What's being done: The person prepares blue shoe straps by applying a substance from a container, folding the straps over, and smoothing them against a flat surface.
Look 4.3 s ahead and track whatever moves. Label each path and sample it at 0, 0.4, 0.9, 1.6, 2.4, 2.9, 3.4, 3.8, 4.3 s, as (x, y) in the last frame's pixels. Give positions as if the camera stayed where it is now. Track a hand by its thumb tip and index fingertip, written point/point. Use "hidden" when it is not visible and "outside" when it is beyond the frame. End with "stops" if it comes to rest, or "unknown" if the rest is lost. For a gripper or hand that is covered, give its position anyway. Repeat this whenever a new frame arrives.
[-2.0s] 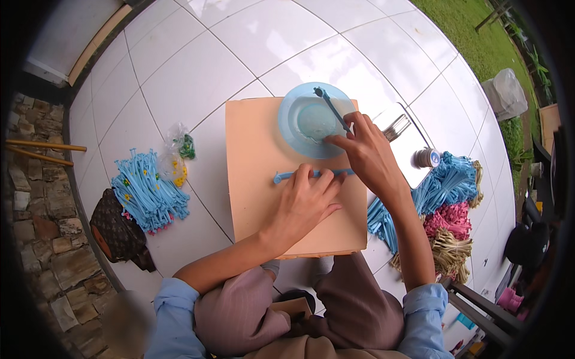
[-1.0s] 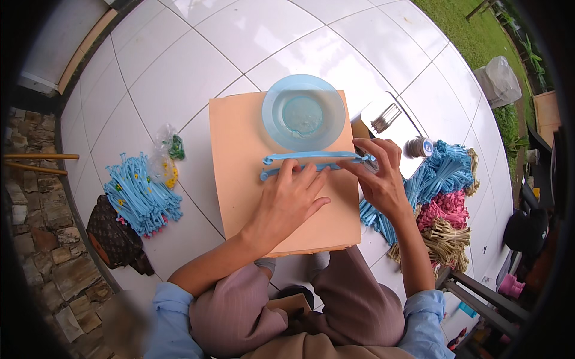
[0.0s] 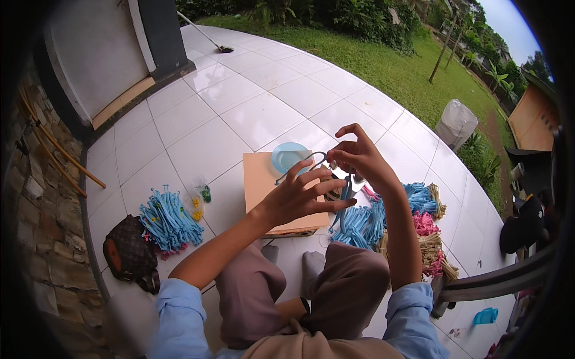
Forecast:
pair of blue shoe straps: (334, 171) (354, 168) (359, 198) (344, 195) (329, 185) (316, 192) (312, 185) stops
left hand: (326, 195)/(347, 200) (344, 168)/(339, 159) (341, 208)/(331, 197) (334, 179)/(334, 175) (311, 182)/(316, 178) (289, 199)/(298, 192) (289, 194)/(296, 187) stops
right hand: (332, 152)/(337, 138) (368, 163)/(371, 133) (402, 191)/(401, 148) (361, 179)/(356, 164) (326, 198)/(321, 170) (327, 199)/(322, 177) (321, 190)/(324, 172) (321, 192)/(325, 175) (318, 197)/(327, 177)

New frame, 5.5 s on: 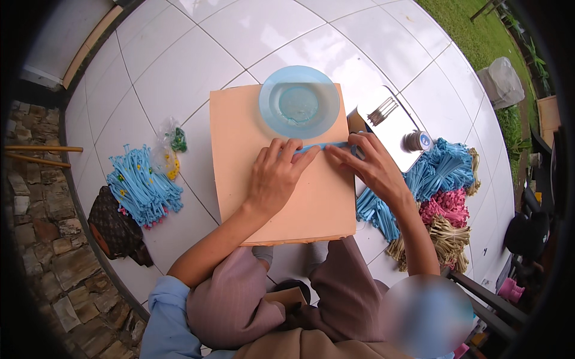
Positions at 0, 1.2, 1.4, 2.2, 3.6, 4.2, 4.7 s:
pair of blue shoe straps: (325, 146) (327, 147) (328, 146) (331, 146) (328, 147) (369, 178) (128, 310)
left hand: (298, 162)/(314, 148) (297, 163)/(317, 147) (297, 163)/(316, 147) (296, 162)/(315, 148) (297, 162)/(316, 147) (319, 187)/(315, 188) (62, 307)/(47, 189)
right hand: (348, 165)/(332, 145) (339, 169)/(335, 150) (337, 169)/(332, 151) (356, 146)/(347, 129) (347, 159)/(343, 140) (392, 175)/(404, 163) unknown

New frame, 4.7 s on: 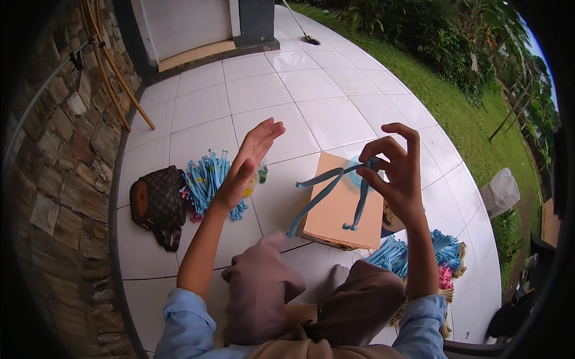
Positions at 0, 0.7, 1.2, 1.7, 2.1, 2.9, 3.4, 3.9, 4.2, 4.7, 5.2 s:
pair of blue shoe straps: (346, 175) (275, 208) (277, 199) stops
left hand: (253, 162)/(272, 119) (277, 211)/(267, 202) (257, 161)/(257, 155) (449, 184)/(446, 186) (379, 260)/(382, 252) (408, 260)/(407, 244) (386, 257)/(379, 260) (387, 261)/(385, 271) (386, 266)/(381, 275) (391, 272)/(386, 281) (382, 264)/(372, 261)
right hand: (358, 168)/(381, 128) (282, 211)/(288, 207) (270, 184)/(279, 173) (454, 196)/(460, 185) (382, 271)/(389, 264) (415, 258)/(424, 259) (424, 264)/(426, 266) (404, 268)/(407, 273) (401, 268)/(405, 274) (408, 274)/(414, 278) (415, 263)/(422, 265)

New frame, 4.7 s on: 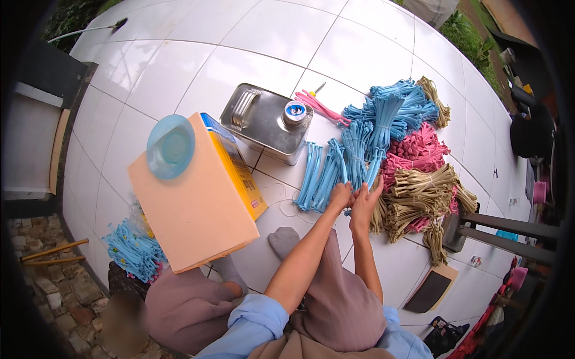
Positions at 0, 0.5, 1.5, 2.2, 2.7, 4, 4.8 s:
pair of blue shoe straps: (371, 175) (363, 171) (135, 302) (137, 276) (114, 252) (144, 295) (166, 299)
left hand: (348, 180)/(350, 191) (324, 186)/(312, 187) (136, 304)/(118, 275) (110, 273)/(121, 261) (107, 257)/(123, 252) (151, 306)/(143, 290) (143, 292)/(152, 279)
right hand: (364, 183)/(379, 177) (358, 177)/(375, 164) (154, 310)/(122, 300) (154, 291)/(174, 235) (143, 287)/(144, 230) (171, 301)/(126, 253) (154, 296)/(142, 268)

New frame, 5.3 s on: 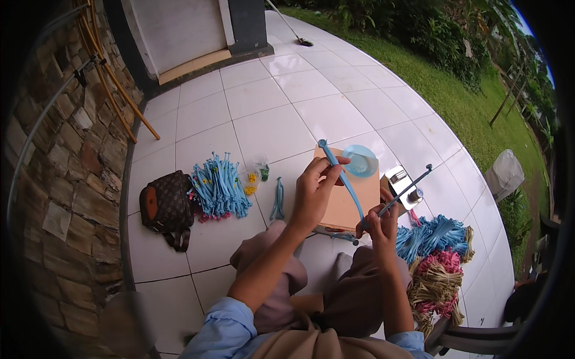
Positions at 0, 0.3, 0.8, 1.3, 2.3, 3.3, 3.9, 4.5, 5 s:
pair of blue shoe straps: (363, 212) (391, 205) (380, 197) (390, 197) (373, 194) (372, 196) (365, 193) (361, 193) (367, 193)
left hand: (338, 165)/(344, 162) (342, 181)/(339, 174) (345, 193)/(358, 189) (354, 196)/(370, 192) (342, 191)/(355, 189) (347, 206)/(365, 195) (355, 205)/(364, 195) stops
right hand: (371, 211)/(382, 189) (397, 211)/(429, 168) (385, 197)/(397, 175) (397, 203)/(409, 177) (378, 197)/(388, 177) (382, 196)/(392, 175) (376, 184)/(373, 165) (373, 179)/(364, 169) (378, 203)/(373, 192)

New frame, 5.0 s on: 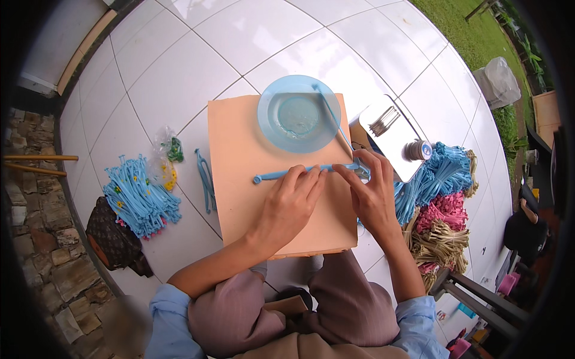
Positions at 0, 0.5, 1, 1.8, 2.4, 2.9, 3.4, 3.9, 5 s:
pair of blue shoe straps: (329, 168) (333, 167) (359, 186) outside (351, 344) (368, 302) (425, 263) (457, 211) (348, 202)
left hand: (311, 192)/(320, 172) (306, 185)/(315, 168) (325, 188)/(331, 186) outside (336, 338)/(334, 311) (375, 312)/(381, 294) (413, 306)/(430, 256) (248, 171)/(248, 144) (246, 179)/(215, 141)
right hand: (352, 180)/(340, 167) (355, 166)/(362, 151) (368, 184)/(383, 171) (504, 296)/(533, 148) (475, 345)/(494, 294) (427, 304)/(431, 231) (414, 263)/(408, 209) (461, 221)/(466, 165) (353, 197)/(348, 165)

